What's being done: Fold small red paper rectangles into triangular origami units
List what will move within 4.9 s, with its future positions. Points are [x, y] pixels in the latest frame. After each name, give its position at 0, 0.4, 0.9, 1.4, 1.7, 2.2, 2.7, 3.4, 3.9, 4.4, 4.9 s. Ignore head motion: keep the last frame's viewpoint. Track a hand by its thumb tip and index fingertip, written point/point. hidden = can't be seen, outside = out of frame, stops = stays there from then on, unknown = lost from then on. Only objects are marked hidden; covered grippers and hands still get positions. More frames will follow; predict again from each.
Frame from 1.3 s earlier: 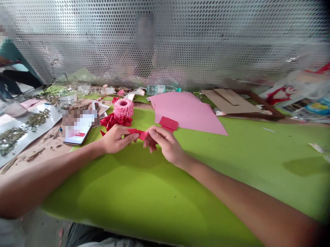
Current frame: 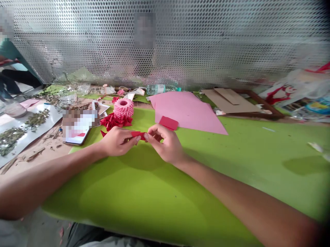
right hand: [143, 135]/[148, 138] [144, 136]/[146, 140] [146, 133]/[146, 136] [144, 135]/[142, 138] [143, 136]/[140, 139] [141, 138]/[141, 140] [142, 136]/[142, 141] [141, 137]/[141, 139] [140, 138]/[141, 140] [142, 135]/[142, 141] [142, 135]/[143, 143]

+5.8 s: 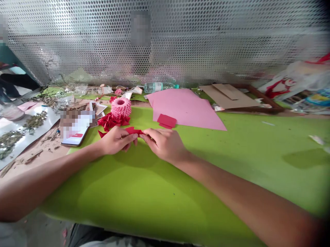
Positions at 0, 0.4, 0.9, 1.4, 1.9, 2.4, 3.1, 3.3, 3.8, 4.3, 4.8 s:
red paper folded into a triangular unit: [135, 132] [135, 135] [137, 138] [138, 135] [139, 134] [138, 132] [137, 137] [138, 135] [141, 142] [143, 137] [141, 134]
left hand: [137, 136]/[132, 148] [138, 139]/[132, 148] [138, 142]/[133, 149] [138, 138]/[136, 140] [135, 133]/[141, 133] [132, 130]/[140, 125] [138, 136]/[132, 146] [138, 134]/[130, 144] [139, 142]/[132, 149] [140, 144]/[139, 139] [137, 136]/[137, 136]
right hand: [142, 136]/[142, 136] [139, 136]/[141, 142] [141, 136]/[143, 144] [141, 133]/[144, 143] [142, 130]/[143, 140] [143, 130]/[141, 139] [138, 136]/[141, 145] [139, 134]/[142, 143] [139, 138]/[142, 147] [141, 132]/[142, 141] [140, 133]/[142, 141]

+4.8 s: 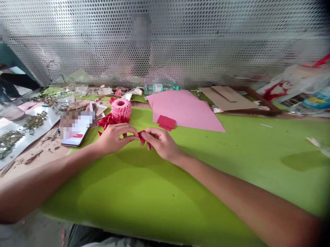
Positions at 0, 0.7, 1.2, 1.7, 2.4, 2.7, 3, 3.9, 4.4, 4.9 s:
left hand: [137, 136]/[137, 137] [139, 137]/[138, 132] [137, 133]/[138, 132] [138, 135]/[133, 143] [139, 131]/[133, 140] [139, 132]/[134, 141] [138, 133]/[137, 137] [137, 137]/[135, 142] [136, 136]/[134, 140] [138, 138]/[129, 146]
right hand: [140, 133]/[142, 142] [140, 138]/[142, 146] [140, 135]/[141, 143] [138, 137]/[139, 145] [140, 139]/[138, 138] [141, 137]/[140, 137] [142, 132]/[142, 133] [140, 136]/[141, 132] [143, 133]/[140, 132] [137, 138]/[140, 145]

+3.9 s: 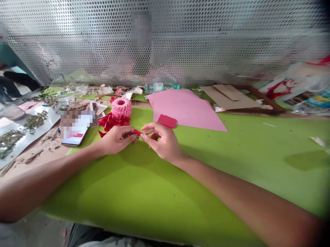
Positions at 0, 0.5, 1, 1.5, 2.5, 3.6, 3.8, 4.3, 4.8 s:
left hand: [137, 136]/[136, 141] [136, 135]/[134, 140] [138, 137]/[130, 146] [139, 139]/[131, 146] [138, 140]/[134, 146] [139, 138]/[132, 144] [139, 136]/[134, 143] [138, 135]/[134, 141] [115, 116]/[111, 120]
right hand: [141, 135]/[141, 131] [143, 133]/[141, 132] [138, 138]/[140, 145] [138, 138]/[138, 145] [138, 137]/[139, 143] [140, 135]/[142, 142] [140, 134]/[142, 141] [139, 136]/[140, 142] [150, 125]/[149, 127]

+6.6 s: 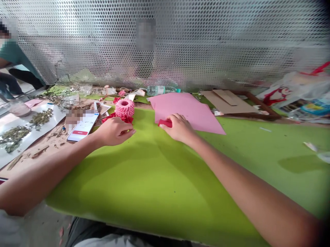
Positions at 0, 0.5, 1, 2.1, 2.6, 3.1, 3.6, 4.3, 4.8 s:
small red paper rectangle: [165, 123] [164, 122] [151, 138] [147, 136] [148, 133] [144, 131] [144, 131] [143, 133] [141, 140]
left hand: [132, 130]/[124, 136] [133, 133]/[126, 138] [143, 137]/[138, 139] [138, 132]/[143, 126] [142, 135]/[142, 134] [140, 131]/[139, 124] [141, 132]/[141, 129] [141, 131]/[139, 132] [138, 137]/[137, 138]
right hand: [161, 125]/[165, 123] [160, 126]/[160, 118] [139, 141]/[144, 137] [143, 132]/[145, 135] [144, 131]/[146, 134] [142, 135]/[142, 126] [144, 133]/[143, 129] [145, 132]/[143, 132] [144, 138]/[143, 138]

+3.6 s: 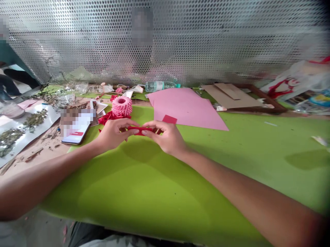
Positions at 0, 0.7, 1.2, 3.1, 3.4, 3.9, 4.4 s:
small red paper rectangle: [140, 130] [139, 132] [138, 139] stops
left hand: [138, 131]/[138, 128] [138, 130]/[136, 131] [135, 136]/[135, 137] [134, 149]/[128, 150] [141, 153]/[143, 140] [135, 146]/[134, 138] [137, 142]/[132, 138]
right hand: [141, 132]/[140, 128] [142, 131]/[140, 130] [141, 137]/[141, 137] unknown

